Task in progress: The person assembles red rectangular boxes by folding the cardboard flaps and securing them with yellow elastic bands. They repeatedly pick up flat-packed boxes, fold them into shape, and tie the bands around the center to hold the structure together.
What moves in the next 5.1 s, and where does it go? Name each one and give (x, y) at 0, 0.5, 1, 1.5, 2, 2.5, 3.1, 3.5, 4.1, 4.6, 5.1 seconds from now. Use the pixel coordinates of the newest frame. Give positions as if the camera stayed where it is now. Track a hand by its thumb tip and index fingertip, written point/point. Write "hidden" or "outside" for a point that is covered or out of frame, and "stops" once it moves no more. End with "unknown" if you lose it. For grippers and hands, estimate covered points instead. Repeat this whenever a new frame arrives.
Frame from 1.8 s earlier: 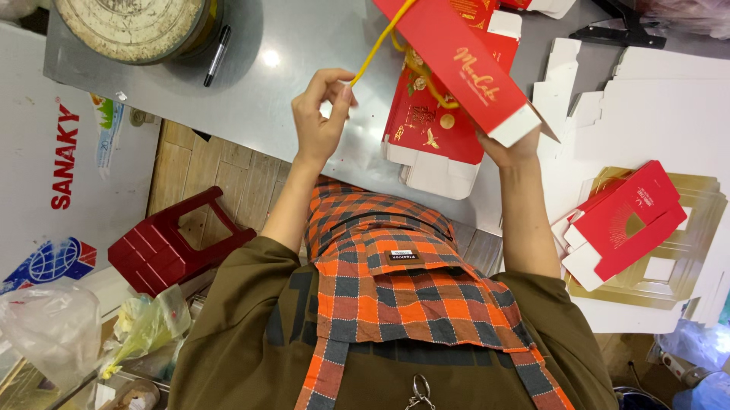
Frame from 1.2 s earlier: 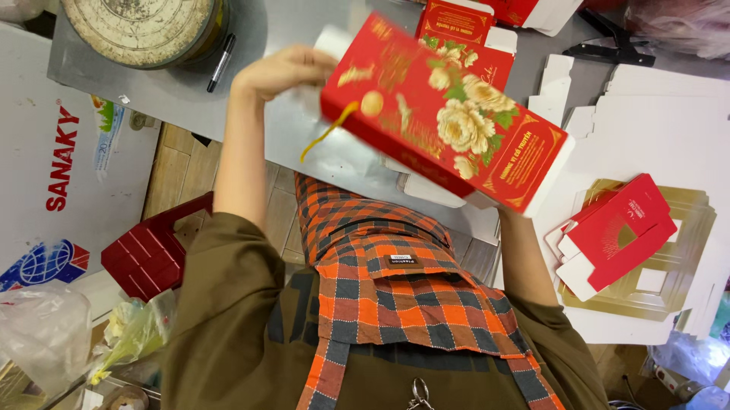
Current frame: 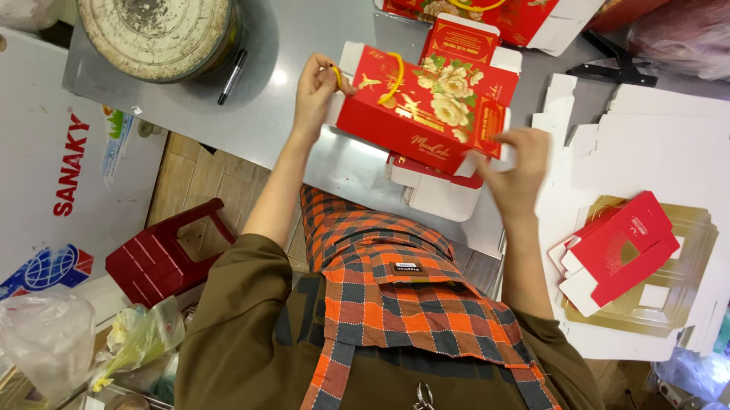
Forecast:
red floral mooncake box: (420, 108) (452, 89) (537, 88) (487, 109) (479, 125) (484, 120) (471, 123) (471, 123) (474, 115) (477, 118) (470, 120)
yellow cord: (388, 80) (382, 100) (180, 64) (363, 68) stops
yellow cord: hidden hidden hidden hidden hidden outside (462, 143) (465, 160) (446, 178) (450, 175) (453, 138)
left hand: (336, 68)/(337, 71) (380, 93)/(384, 99) (160, 37)/(142, 18) outside unknown
right hand: (459, 157)/(490, 130) (420, 136)/(450, 106) (510, 123)/(559, 112) (470, 150)/(485, 119) (447, 172)/(454, 128) (442, 168)/(459, 124) (510, 80)/(483, 69) (511, 122)/(503, 125) (441, 126)/(441, 121) (448, 138)/(451, 133) (453, 147)/(454, 140)

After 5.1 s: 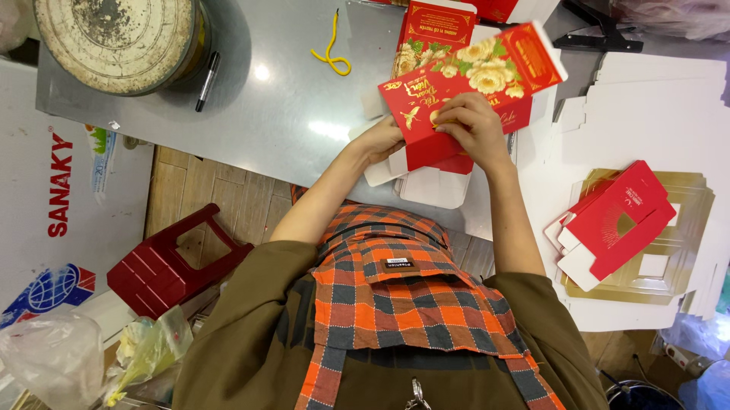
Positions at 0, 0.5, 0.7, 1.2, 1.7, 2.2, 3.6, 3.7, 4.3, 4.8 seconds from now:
red floral mooncake box: (456, 97) (460, 100) (461, 104) (438, 93) (442, 96) (434, 95) (445, 90) (443, 98) (439, 101) (427, 101)
yellow cord: (438, 117) (441, 116) (440, 122) (486, 120) (416, 147) (393, 108) (390, 96) (389, 103) stops
left hand: (423, 126)/(432, 114) (405, 126)/(424, 115) (415, 126)/(419, 115) (387, 104)/(372, 61) (450, 112)/(452, 107) (443, 121)/(447, 110) (439, 151)/(451, 118) (432, 151)/(447, 123) (435, 153)/(442, 121) (438, 112)/(435, 111)
right hand: (439, 127)/(439, 119) (441, 118)/(442, 116) (442, 125)/(443, 118) (554, 130)/(559, 122) (533, 110)/(537, 104) (482, 120)/(481, 106) (490, 132)/(477, 118) (485, 129)/(474, 117) (454, 134)/(458, 121) (455, 138)/(460, 127)

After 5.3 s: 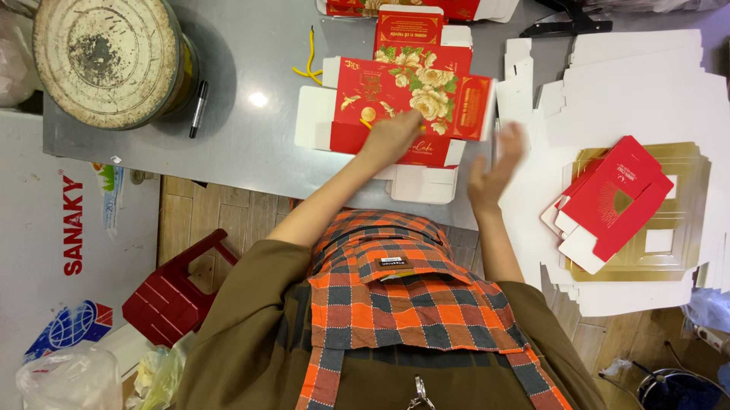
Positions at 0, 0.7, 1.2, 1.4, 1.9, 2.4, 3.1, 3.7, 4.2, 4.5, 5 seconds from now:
red floral mooncake box: (399, 108) (423, 61) outside outside outside outside outside stops
red floral mooncake box: (416, 40) (416, 40) (416, 40) (430, 86) (422, 92) (419, 100) (408, 101) (414, 108) (432, 108) stops
yellow cord: (309, 65) (309, 65) (309, 65) (309, 65) (309, 65) (309, 65) (309, 65) (333, 80) outside stops
yellow cord: (367, 123) (407, 96) hidden hidden hidden hidden hidden hidden hidden hidden hidden
left hand: (422, 133)/(417, 122) (358, 83)/(355, 73) (390, 97)/(359, 56) (406, 126)/(373, 82) (404, 130)/(373, 85) (402, 133)/(371, 88) (364, 105)/(354, 100) (333, 84)/(331, 78) (290, 29)/(275, 10) (314, 69)/(300, 42) (326, 80)/(316, 55)
right hand: (479, 154)/(492, 128) (469, 77)/(465, 71) outside outside outside outside (436, 132)/(463, 100) (440, 135)/(465, 104) (437, 14)/outside outside outside

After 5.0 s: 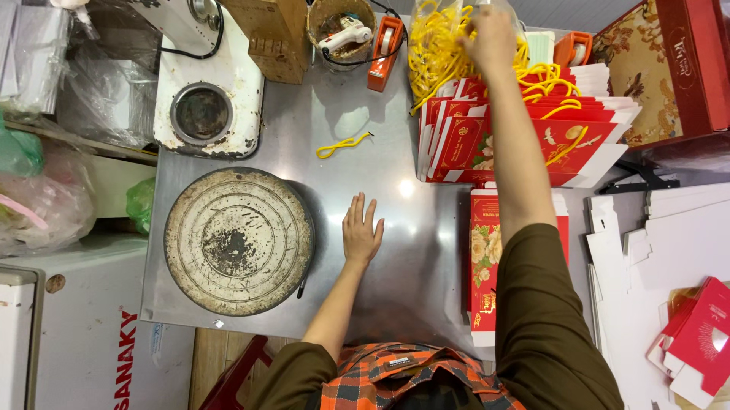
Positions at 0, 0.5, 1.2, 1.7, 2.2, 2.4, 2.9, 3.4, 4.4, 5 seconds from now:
red floral mooncake box: (488, 262) (488, 262) (488, 262) (488, 262) (497, 253) (487, 252) (500, 251) (497, 287) (522, 244) (506, 257)
yellow cord: hidden hidden (508, 275) (462, 254) stops
yellow cord: hidden hidden (435, 246) (381, 223) stops
left hand: (382, 220)/(373, 200) (384, 216)/(374, 200) (467, 245)/(466, 238) (484, 263)/(470, 228) (449, 225)/(442, 215) (465, 248)/(445, 233) (499, 301)/(478, 241) (489, 351)/(502, 258) (499, 275)/(478, 225) (494, 285)/(467, 253)

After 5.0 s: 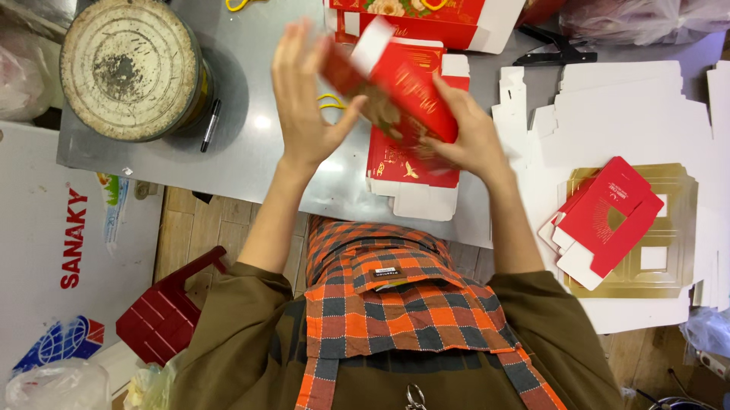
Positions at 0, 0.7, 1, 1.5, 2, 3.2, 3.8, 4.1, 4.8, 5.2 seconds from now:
red floral mooncake box: (399, 93) (347, 93) (201, 104) (232, 99) (334, 85) (393, 97) (351, 98) (338, 96) (361, 88) (370, 101)
yellow cord: (332, 102) (332, 102) (332, 102) (294, 83) (311, 101) (391, 180) (371, 155) (376, 126) (364, 177) (388, 133)
left hand: (367, 100)/(324, 43) (317, 110)/(298, 79) (174, 127)/(166, 113) (196, 131)/(199, 117) (296, 107)/(290, 83) (364, 158)/(366, 152) (332, 137)/(348, 131) (308, 158)/(332, 149) (355, 149)/(348, 127) (370, 145)/(364, 130)
right hand: (426, 144)/(439, 80) (425, 71)/(429, 44) (366, 95)/(360, 85) (316, 87)/(319, 81) (328, 113)/(331, 108) (408, 148)/(417, 146) (371, 156)/(374, 151) (372, 132)/(377, 114) (369, 132)/(382, 134) (385, 127)/(390, 120)

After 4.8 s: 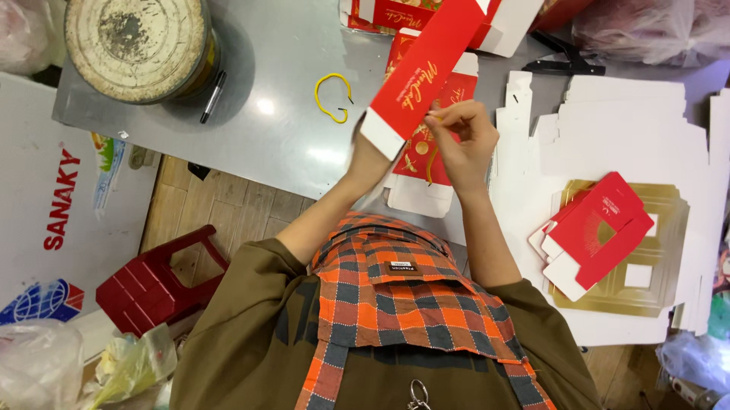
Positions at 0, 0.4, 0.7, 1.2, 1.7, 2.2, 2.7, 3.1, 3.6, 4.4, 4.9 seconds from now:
red floral mooncake box: (424, 74) (430, 88) (436, 79) (440, 66) (416, 121) (420, 127) (415, 131) (410, 131) (407, 130) (402, 141) (401, 144)
yellow cord: (431, 159) (451, 120) (431, 139) (457, 123) (495, 137) (452, 117) (417, 147) (407, 145) (390, 111) (382, 125) (382, 126)
left hand: (408, 134)/(403, 112) (421, 132)/(417, 116) (403, 116)/(416, 103) (388, 106)/(396, 83) (364, 115)/(360, 111) (450, 119)/(455, 106) (443, 101)/(440, 97) (434, 104)/(434, 102) (452, 120)/(456, 118) (446, 117)/(443, 115) (446, 122)/(442, 119)
right hand: (430, 118)/(444, 121) (438, 116)/(445, 109) (444, 129)/(456, 121) (480, 140)/(491, 135) (580, 152)/(579, 147) (460, 110)/(470, 90) (463, 102)/(455, 101) (457, 111)/(450, 106) (463, 127)/(452, 123) (450, 132)/(445, 125) (448, 134)/(441, 128)

